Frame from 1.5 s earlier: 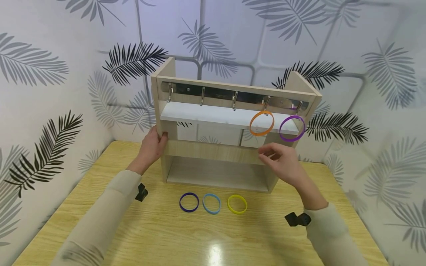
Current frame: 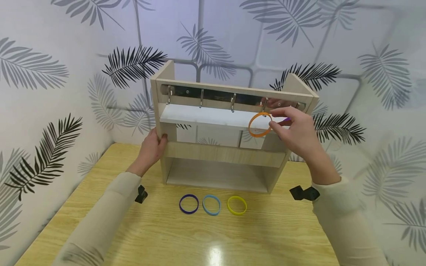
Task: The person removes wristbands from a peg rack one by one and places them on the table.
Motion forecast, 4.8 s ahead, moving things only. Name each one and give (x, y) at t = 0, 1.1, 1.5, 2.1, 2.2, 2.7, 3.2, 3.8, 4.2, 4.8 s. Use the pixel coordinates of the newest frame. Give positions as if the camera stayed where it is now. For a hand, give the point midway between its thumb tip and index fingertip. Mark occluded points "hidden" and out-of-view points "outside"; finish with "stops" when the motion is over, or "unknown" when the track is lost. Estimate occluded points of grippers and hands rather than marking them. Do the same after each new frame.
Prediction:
orange wristband: (260, 125) (257, 125) (259, 126) (259, 127) (259, 127) (260, 138) (258, 158) (259, 177) (261, 188) (263, 197)
right hand: (267, 120) (263, 120) (265, 120) (266, 122) (266, 122) (266, 132) (262, 150) (262, 170) (263, 178) (264, 184)

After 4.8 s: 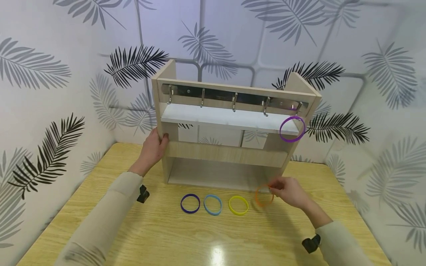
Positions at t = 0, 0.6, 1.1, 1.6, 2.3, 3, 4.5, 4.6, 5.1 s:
orange wristband: (264, 197) (262, 201) (264, 201) (264, 203) (265, 205) (265, 204) (267, 206) stops
right hand: (266, 184) (265, 186) (265, 187) (266, 189) (266, 191) (266, 191) (271, 196) (271, 195) (274, 187)

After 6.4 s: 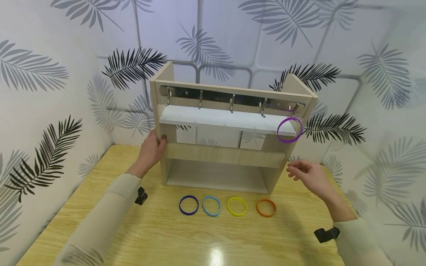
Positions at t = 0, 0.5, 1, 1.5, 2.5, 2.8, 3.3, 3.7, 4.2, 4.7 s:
bright purple wristband: (290, 130) (290, 130) (290, 130) (290, 130) (289, 130) (290, 130) (288, 130) (285, 134) (270, 153) (256, 175)
right hand: (284, 165) (284, 167) (285, 167) (286, 162) (293, 135) (292, 134) (292, 133) (291, 133) (276, 150) (262, 171)

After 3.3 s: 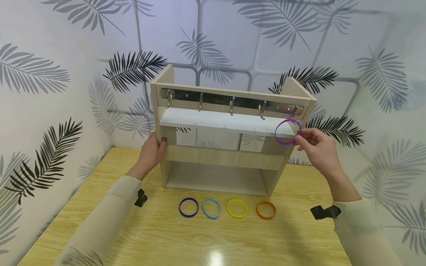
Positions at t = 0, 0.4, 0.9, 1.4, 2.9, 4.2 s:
bright purple wristband: (288, 132) (284, 136) (270, 155) (256, 177) (243, 204) (233, 231)
right hand: (291, 135) (290, 135) (276, 152) (262, 172) (249, 196) (240, 217)

